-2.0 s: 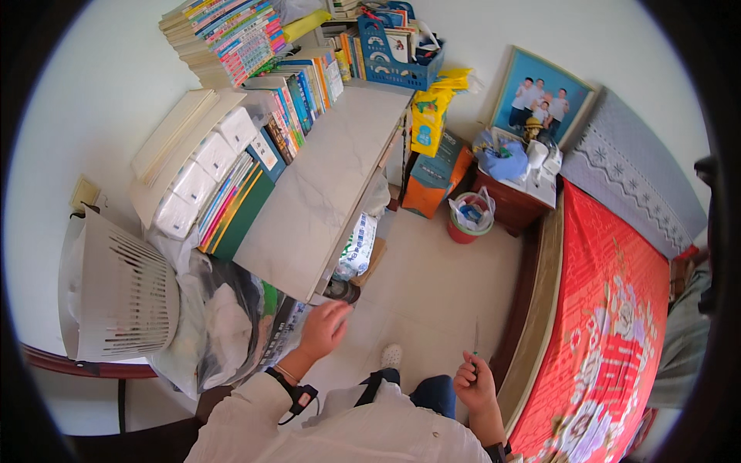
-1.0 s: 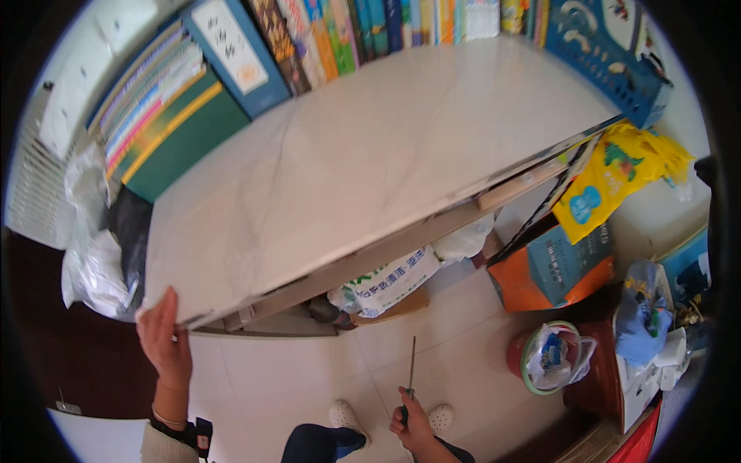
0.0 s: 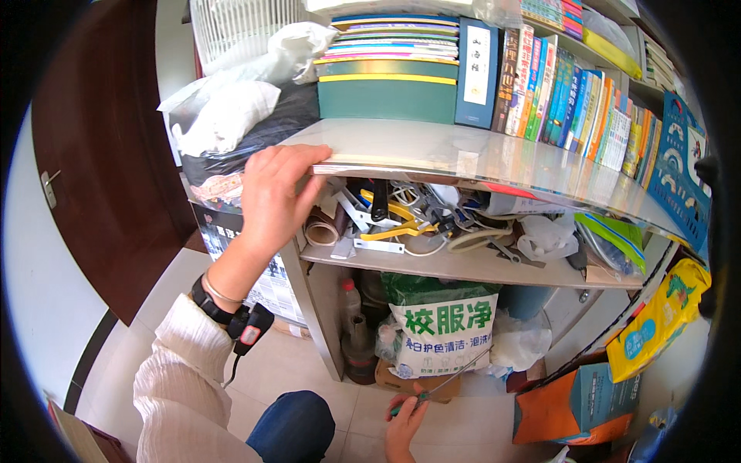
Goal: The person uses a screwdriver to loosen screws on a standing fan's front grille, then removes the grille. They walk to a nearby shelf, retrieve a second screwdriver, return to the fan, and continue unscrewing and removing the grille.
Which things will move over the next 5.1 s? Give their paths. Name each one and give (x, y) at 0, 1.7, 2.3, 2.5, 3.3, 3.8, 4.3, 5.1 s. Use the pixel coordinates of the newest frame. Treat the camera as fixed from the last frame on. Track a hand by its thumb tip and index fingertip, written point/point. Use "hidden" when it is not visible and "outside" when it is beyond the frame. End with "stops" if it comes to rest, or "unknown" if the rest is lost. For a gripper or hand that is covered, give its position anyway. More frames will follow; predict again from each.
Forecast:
green-handled screwdriver: (431, 391) (419, 380) (439, 392) (444, 394) (443, 386) (450, 386) (451, 393) (445, 387)
flat white printed packet: (527, 205) (527, 205) (527, 205) (527, 205) (530, 207) (539, 203) (556, 194) hidden
tangle of cords and tools: (417, 218) (417, 218) (417, 218) (417, 218) (417, 218) (417, 218) (417, 218) (457, 220)
left hand: (314, 176)/(323, 155) outside/(168, 455) (566, 268)/(534, 225) (583, 268)/(550, 225) (545, 216)/(502, 187) (512, 186)/(499, 183) (552, 196)/(547, 176) (495, 202)/(486, 185)
right hand: (412, 397)/(414, 386) (391, 395)/(394, 387) (419, 397)/(422, 386) (431, 398)/(431, 388) (421, 394)/(419, 384) (435, 392)/(431, 383) (443, 392)/(436, 385) (435, 387)/(426, 385)

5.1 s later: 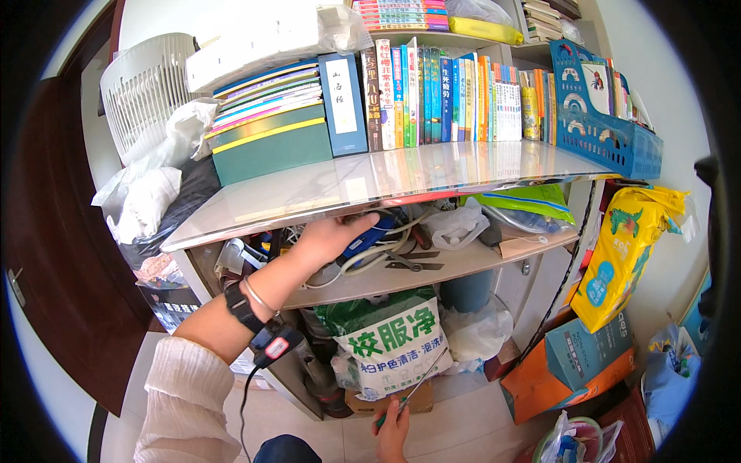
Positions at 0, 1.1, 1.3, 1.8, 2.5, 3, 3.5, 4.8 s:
green-handled screwdriver: (408, 397) (411, 396) (413, 397) (415, 394) (391, 401) (366, 402) (374, 404) (373, 403)
red-brown-handled screwdriver: hidden hidden hidden (320, 312) (368, 416) (342, 413) (355, 409) (354, 412)
tangle of cords and tools: (347, 245) (331, 245) stops
left hand: (376, 219)/(369, 205) (415, 258)/(424, 250) (423, 251)/(427, 244) (325, 340)/(320, 306) (349, 391)/(356, 371) (346, 366)/(354, 354) (347, 345)/(341, 316) (394, 255)/(374, 218)
right hand: (396, 400)/(390, 400) (400, 399)/(393, 401) (403, 399)/(395, 396) (401, 399)/(395, 392) (370, 421)/(359, 410) (349, 420)/(340, 414) (355, 419)/(349, 411) (354, 418)/(350, 410)

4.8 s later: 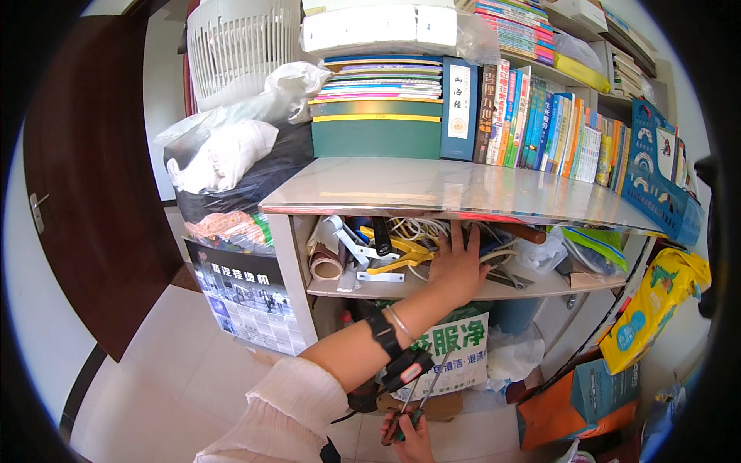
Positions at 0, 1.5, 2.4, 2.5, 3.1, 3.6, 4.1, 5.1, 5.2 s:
green-handled screwdriver: (423, 404) (429, 399) (434, 399) (434, 398) (423, 437) (272, 356) (122, 184) (140, 157) (143, 157)
red-brown-handled screwdriver: (402, 410) (409, 404) (417, 402) (417, 402) (409, 439) (256, 363) (109, 196) (139, 157) (141, 157)
left hand: (480, 265)/(470, 226) (397, 211)/(397, 193) (343, 447)/(354, 437) (332, 458)/(342, 450) outside outside (120, 390)/(122, 393) (96, 300)/(92, 303) (103, 281)/(100, 287)
right hand: (401, 416)/(397, 408) (407, 414)/(403, 408) (418, 407)/(411, 402) (420, 407)/(413, 402) (407, 445)/(396, 445) outside (101, 198)/(106, 206) (135, 157)/(141, 161) (138, 157)/(145, 159)

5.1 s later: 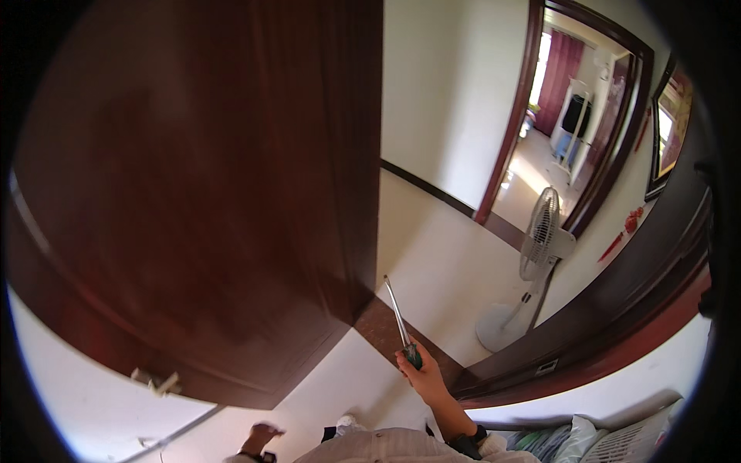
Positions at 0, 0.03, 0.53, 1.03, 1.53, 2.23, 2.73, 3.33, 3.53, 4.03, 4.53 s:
green-handled screwdriver: (408, 340) (411, 334) (465, 243) (424, 153) (375, 158) (323, 137) (281, 118) (247, 128) (241, 136) (222, 151) (202, 172)
red-brown-handled screwdriver: (402, 338) (406, 331) (458, 237) (479, 192) (446, 142) (365, 114) (309, 100) (245, 110) (231, 120) (190, 136) (163, 157)
left hand: (282, 436)/(273, 431) (292, 419)/(284, 416) (459, 238)/(464, 245) (418, 147)/(423, 149) (368, 151)/(370, 152) (318, 133)/(318, 136) (278, 117)/(276, 118) (244, 128)/(242, 130) (238, 137)/(235, 138) (220, 151)/(217, 155) (200, 173)/(198, 177)
right hand: (401, 358)/(404, 340) (406, 350)/(411, 332) (461, 259)/(470, 240) (478, 192)/(478, 193) (446, 141)/(442, 142) (366, 112)/(362, 114) (314, 100)/(310, 101) (250, 106)/(244, 111) (235, 116)/(231, 120) (193, 133)/(189, 137) (164, 154)/(162, 159)

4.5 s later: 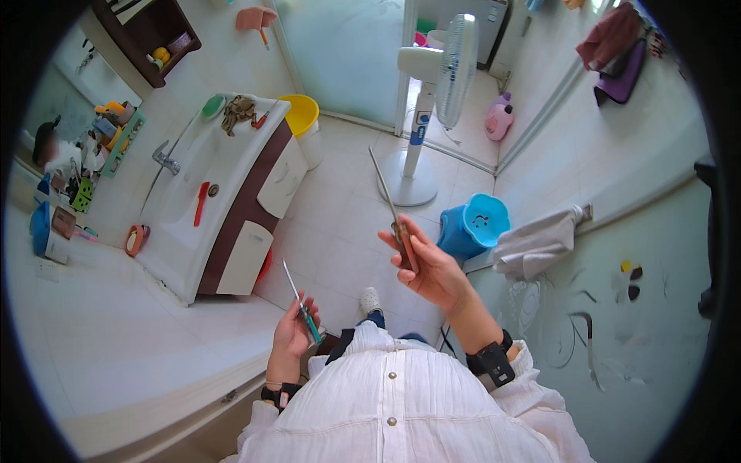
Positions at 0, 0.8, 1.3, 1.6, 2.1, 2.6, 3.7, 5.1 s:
green-handled screwdriver: (303, 309) (316, 197) (315, 164) (262, 97) (221, 78) (216, 77) (245, 78) (256, 135)
red-brown-handled screwdriver: (397, 223) (371, 21) (355, 13) (317, 29) (278, 42) (268, 43) (344, 86) (358, 117)
left hand: (293, 300)/(300, 293) (306, 189)/(311, 185) (307, 157)/(312, 155) (252, 84)/(269, 73) (220, 68)/(238, 61) (215, 70)/(232, 60) (242, 76)/(247, 74) (253, 141)/(258, 138)
right hand: (418, 238)/(401, 216) (398, 15)/(366, 19) (378, 7)/(350, 12) (336, 13)/(312, 28) (298, 14)/(284, 30) (288, 15)/(273, 33) (355, 80)/(348, 89) (367, 115)/(361, 121)

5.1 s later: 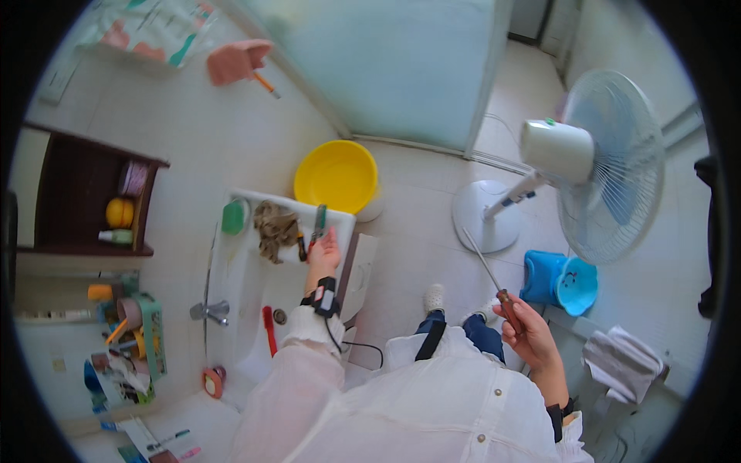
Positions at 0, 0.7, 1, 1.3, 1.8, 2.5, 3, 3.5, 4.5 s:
red-brown-handled screwdriver: (500, 294) (554, 333) (566, 338) (555, 341) (542, 321) (536, 318) (563, 270) (585, 220) (559, 216)
white standing fan with blue blades: (579, 168) (579, 168) (580, 164) (572, 155) (575, 162) (502, 120) (536, 176) (471, 173) (431, 180)
left hand: (316, 239)/(321, 232) (453, 201)/(454, 213) (538, 208)/(542, 214) (548, 211)/(553, 219) (555, 211)/(559, 216) (477, 156)/(467, 146) (490, 179)/(479, 169) (458, 201)/(442, 192) (437, 229)/(420, 229)
right hand: (518, 305)/(503, 296) (558, 337)/(553, 343) (567, 346)/(561, 347) (555, 350)/(551, 345) (543, 333)/(535, 321) (533, 322)/(529, 315) (584, 274)/(572, 264) (588, 220)/(575, 226) (567, 219)/(556, 226)

